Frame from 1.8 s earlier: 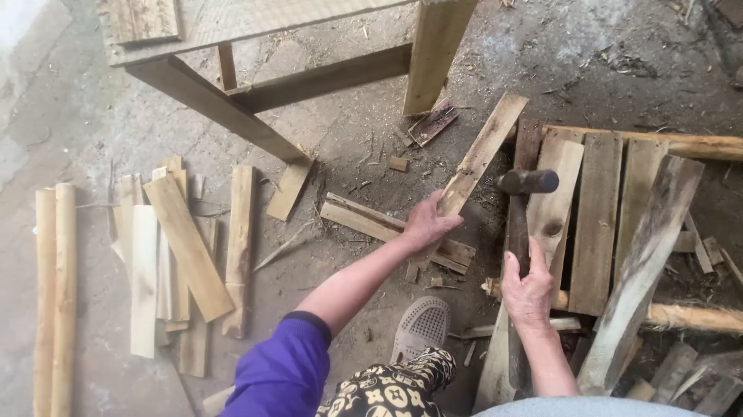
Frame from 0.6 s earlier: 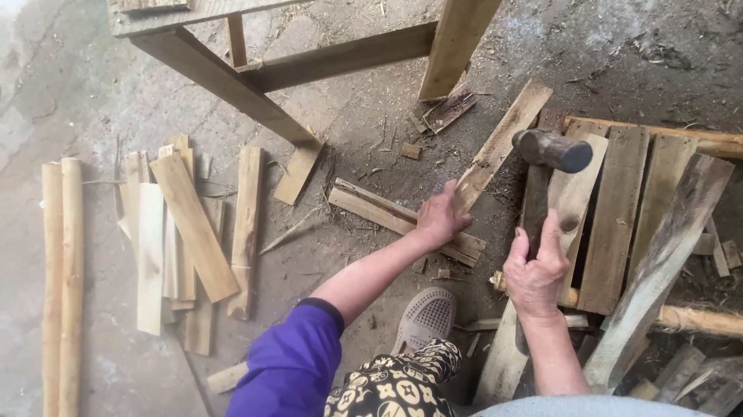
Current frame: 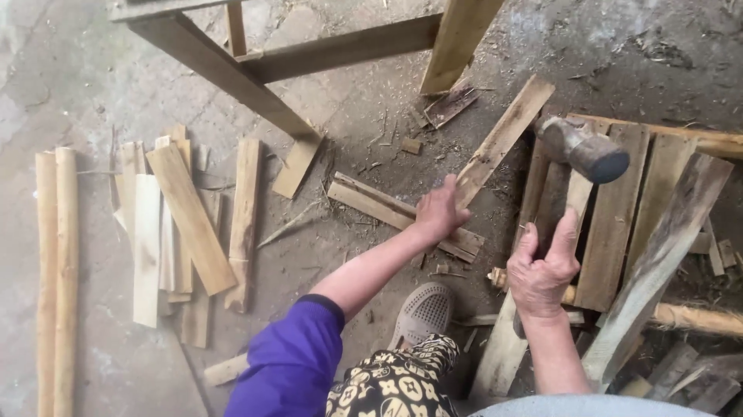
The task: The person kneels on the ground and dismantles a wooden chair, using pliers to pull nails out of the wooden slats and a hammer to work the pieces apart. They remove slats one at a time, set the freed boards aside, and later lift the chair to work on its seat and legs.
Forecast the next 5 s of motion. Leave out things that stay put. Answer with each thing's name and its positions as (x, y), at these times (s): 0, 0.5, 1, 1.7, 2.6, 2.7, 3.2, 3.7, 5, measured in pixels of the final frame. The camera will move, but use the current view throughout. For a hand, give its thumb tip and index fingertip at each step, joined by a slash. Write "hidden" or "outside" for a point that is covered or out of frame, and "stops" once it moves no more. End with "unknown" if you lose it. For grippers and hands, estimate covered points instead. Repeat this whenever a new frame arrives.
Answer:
light wooden slat with nails: (481, 166) (481, 168) (486, 165) (485, 172) (513, 280) (516, 286) (510, 303) (508, 294) (501, 286)
hammer with wooden handle: (555, 203) (567, 193) (526, 202) (572, 243) (591, 313) (592, 316) (585, 313) stops
red-handled pliers: hidden hidden hidden hidden (544, 335) (544, 335) (538, 330) (535, 348) (491, 315)
left hand: (468, 210)/(456, 188) (467, 215)/(455, 195) (471, 214)/(456, 183) (467, 225)/(463, 192) (480, 315)/(473, 331) (479, 323)/(477, 329) (480, 327)/(475, 340) (475, 315)/(471, 319) (485, 307)/(465, 313)
right hand: (531, 229)/(566, 206) (545, 225)/(579, 197) (518, 228)/(541, 199) (548, 275)/(568, 251) (570, 350)/(600, 339) (568, 354)/(588, 341) (528, 352)/(559, 332) (523, 359)/(544, 353) (504, 322)/(510, 316)

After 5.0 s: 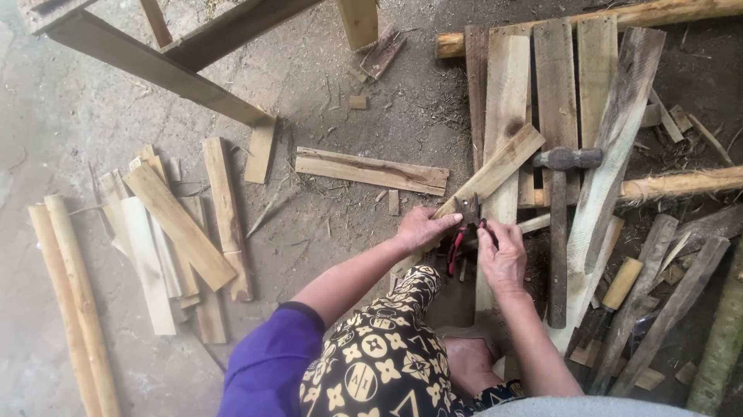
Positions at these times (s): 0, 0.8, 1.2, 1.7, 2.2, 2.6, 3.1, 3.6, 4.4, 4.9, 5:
red-handled pliers: (468, 227) (467, 228) (470, 226) (480, 222) (472, 228) (470, 229) (481, 227) (494, 236) (484, 243) (479, 233) (478, 233)
left hand: (459, 220)/(444, 233) (464, 218)/(451, 230) (464, 218)/(451, 229) (463, 223)/(451, 230) (466, 217)/(450, 230) (467, 218)/(450, 230) (454, 242)/(450, 231) (453, 238)/(455, 225) (468, 227)/(457, 202) (476, 248)/(468, 238) (474, 247)/(470, 239)
right hand: (481, 230)/(486, 223) (439, 251)/(495, 214) (460, 250)/(497, 214) (478, 245)/(498, 216) (452, 253)/(495, 215) (462, 255)/(485, 216) (478, 249)/(489, 235) (486, 259)/(487, 241) (470, 263)/(494, 243) (473, 257)/(489, 232) (473, 261)/(491, 231)

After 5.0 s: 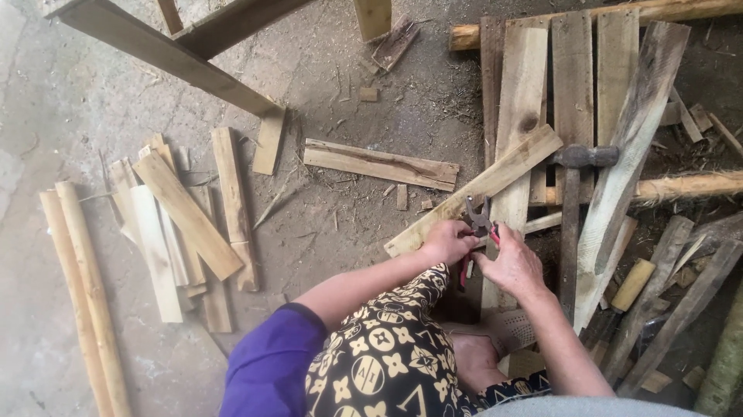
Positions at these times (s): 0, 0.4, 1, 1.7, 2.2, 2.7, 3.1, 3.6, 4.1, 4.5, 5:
light wooden slat with nails: (476, 191) (476, 191) (476, 191) (476, 189) (472, 196) (475, 178) (480, 193) (483, 192) (546, 162) (677, 167) (633, 207)
red-handled pliers: (481, 229) (478, 227) (485, 225) (495, 218) (507, 216) (504, 217) (498, 228) (499, 232) (567, 218) (716, 258) (694, 295)
left hand: (477, 243)/(473, 235) (478, 238)/(478, 236) (487, 235)/(483, 240) (451, 227)/(449, 192) (452, 226)/(452, 190) (450, 220)/(451, 184) (476, 234)/(472, 202) (485, 220)/(475, 204) (540, 192)/(538, 174) (668, 224)/(677, 189) (622, 258)/(625, 228)
right hand: (476, 256)/(494, 227) (464, 273)/(500, 220) (497, 271)/(507, 212) (516, 252)/(511, 218) (508, 252)/(510, 234) (504, 240)/(515, 219) (495, 244)/(514, 232) (477, 256)/(510, 240) (523, 246)/(560, 236) (665, 300)/(727, 272) (680, 324)/(709, 301)

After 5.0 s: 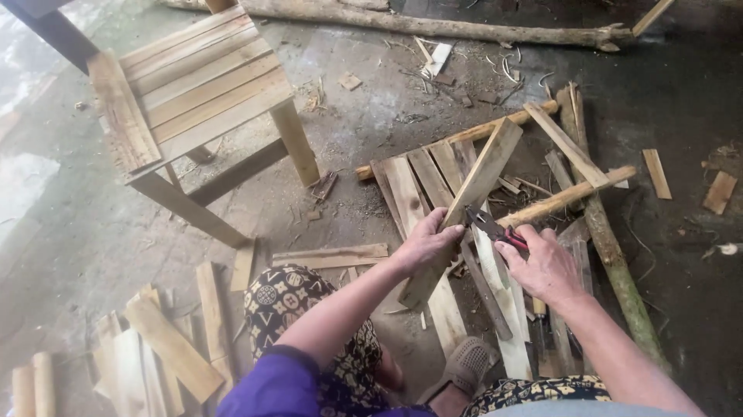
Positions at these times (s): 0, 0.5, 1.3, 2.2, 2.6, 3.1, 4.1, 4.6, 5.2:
light wooden slat with nails: (462, 211) (444, 203) (433, 204) (436, 219) (434, 217) (438, 222) (436, 223) (430, 220) (430, 221)
red-handled pliers: (499, 234) (485, 235) (469, 228) (471, 233) (466, 234) (464, 240) (458, 233) (463, 242) (459, 244)
left hand: (461, 227)/(460, 218) (470, 235)/(451, 206) (469, 230)/(443, 206) (462, 239)/(440, 231) (438, 223)/(435, 215) (444, 224)/(440, 230) (435, 217)/(435, 232) (451, 230)/(432, 235) (448, 236)/(429, 236)
right hand: (499, 247)/(512, 239) (496, 248)/(493, 243) (469, 247)/(481, 230) (470, 249)/(487, 225) (457, 256)/(482, 244) (451, 262)/(483, 255) (456, 236)/(471, 232) (474, 237)/(475, 246) (451, 275)/(472, 237)

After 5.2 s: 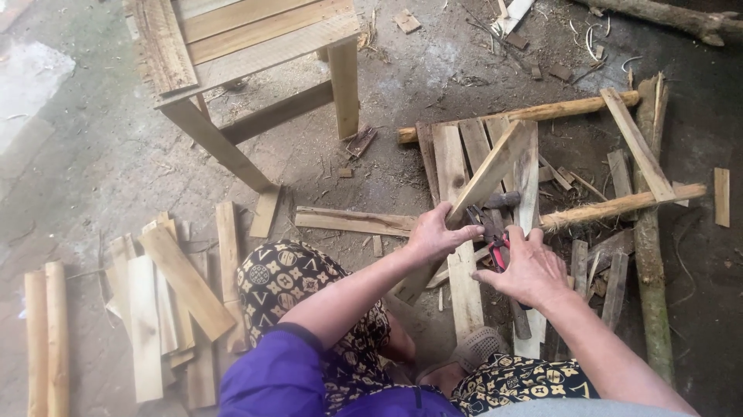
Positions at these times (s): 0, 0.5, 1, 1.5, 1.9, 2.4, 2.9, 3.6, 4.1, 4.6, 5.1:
light wooden slat with nails: (462, 208) (458, 215) (456, 225) (465, 222) (471, 220) (471, 202) (463, 201) (467, 222) (474, 229) (475, 238) (472, 239)
red-handled pliers: (492, 240) (492, 240) (493, 243) (497, 243) (497, 247) (505, 243) (498, 243) (493, 254) (491, 252) (489, 258) (492, 253)
left hand: (483, 230)/(459, 225) (485, 240)/(462, 229) (454, 249)/(451, 235) (468, 250)/(466, 231) (469, 251)/(467, 235) (469, 244)/(466, 231) (487, 252)/(476, 217) (478, 262)/(469, 235) (479, 245)/(468, 252) (482, 249)/(469, 258) (485, 263)/(473, 255)
right hand: (478, 272)/(507, 234) (489, 268)/(506, 242) (497, 263)/(512, 245) (491, 267)/(504, 259) (492, 277)/(496, 270) (495, 256)/(508, 262) (494, 256)/(499, 254) (511, 262)/(508, 259) (498, 261)/(500, 246) (476, 287)/(500, 240) (498, 271)/(501, 251)

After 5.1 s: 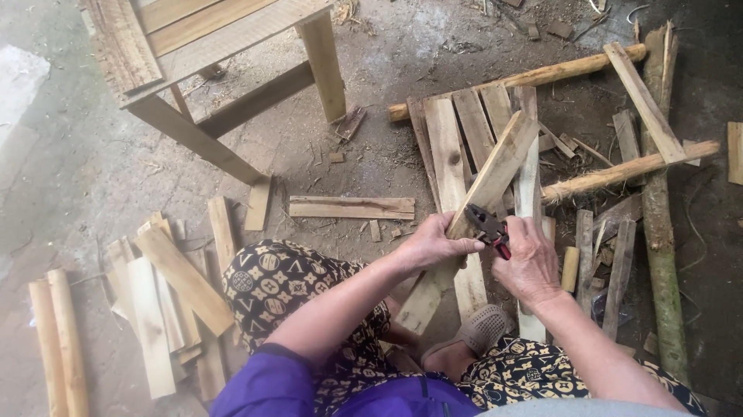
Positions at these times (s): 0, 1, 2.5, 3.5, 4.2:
light wooden slat with nails: (469, 220) (466, 260) (414, 271) (419, 181) (422, 211)
red-handled pliers: (495, 232) (494, 266) (500, 331) (478, 300) (477, 289)
left hand: (483, 246)/(471, 237) (473, 284)/(479, 267) (435, 202)/(448, 182) (450, 159)/(426, 131) (364, 224)/(360, 197)
right hand: (501, 249)/(504, 229) (493, 285)/(500, 278) (478, 343)/(481, 344) (468, 312)/(461, 293) (480, 305)/(474, 292)

